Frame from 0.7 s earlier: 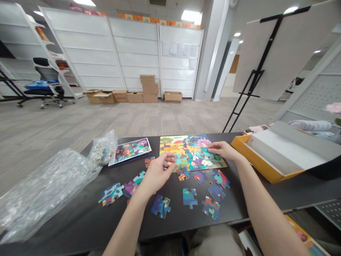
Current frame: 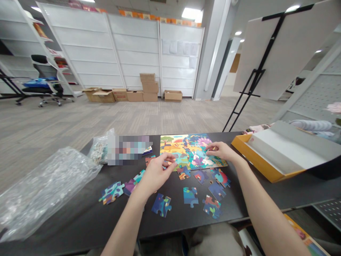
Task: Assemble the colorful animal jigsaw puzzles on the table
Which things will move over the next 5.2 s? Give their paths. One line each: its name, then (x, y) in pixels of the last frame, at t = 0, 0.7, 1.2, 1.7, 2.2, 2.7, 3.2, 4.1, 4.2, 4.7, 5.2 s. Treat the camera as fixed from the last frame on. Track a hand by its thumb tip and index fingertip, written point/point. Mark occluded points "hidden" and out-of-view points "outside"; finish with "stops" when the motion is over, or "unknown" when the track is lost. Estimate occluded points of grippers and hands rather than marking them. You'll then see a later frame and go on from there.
left hand: (177, 164)/(176, 161) (171, 164)/(171, 162) (171, 164)/(171, 163) (186, 172)/(186, 167) (198, 177)/(194, 165) stops
right hand: (206, 153)/(206, 151) (203, 153)/(206, 149) (203, 152)/(207, 150) (205, 153)/(206, 150) (206, 153)/(206, 150) (206, 154)/(207, 150) (206, 153)/(205, 150) (205, 153)/(205, 152) (205, 153)/(205, 153) (210, 154)/(209, 153) (216, 147)/(216, 150)

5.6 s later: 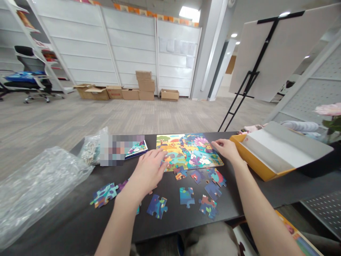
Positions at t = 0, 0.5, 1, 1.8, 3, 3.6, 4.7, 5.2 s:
purple and pink puzzle piece: (123, 187) (123, 187) (125, 189) (127, 188) (183, 159) (213, 142) (210, 148) (210, 148)
left hand: (166, 162)/(168, 155) (133, 161)/(134, 160) (124, 192)/(125, 178) (128, 185)/(128, 183) (181, 166)/(180, 164) (166, 161)/(167, 161) (158, 161)/(159, 162) (156, 161)/(156, 161)
right hand: (212, 143)/(213, 146) (211, 142)/(212, 145) (210, 143)/(212, 145) (208, 145)/(210, 147) (187, 158)/(187, 157) (214, 138)/(216, 139) (208, 145)/(209, 145) (209, 146)/(209, 145)

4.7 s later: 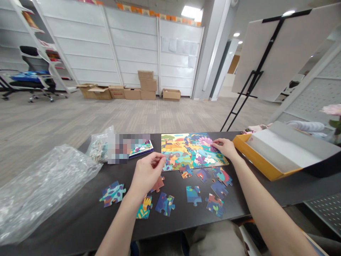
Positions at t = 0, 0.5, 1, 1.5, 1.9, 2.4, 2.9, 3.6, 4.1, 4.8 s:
teal and blue spotted puzzle piece: (112, 193) (112, 193) (112, 193) (112, 193) (115, 195) (124, 186) (117, 187) stops
left hand: (166, 160)/(166, 160) (163, 159)/(163, 159) (147, 158)/(147, 157) (125, 169)/(128, 167) (117, 193)/(121, 179) (127, 189)/(129, 177) (155, 169)/(157, 162) (139, 179)/(143, 168) (144, 169)/(148, 162) (150, 167)/(149, 161)

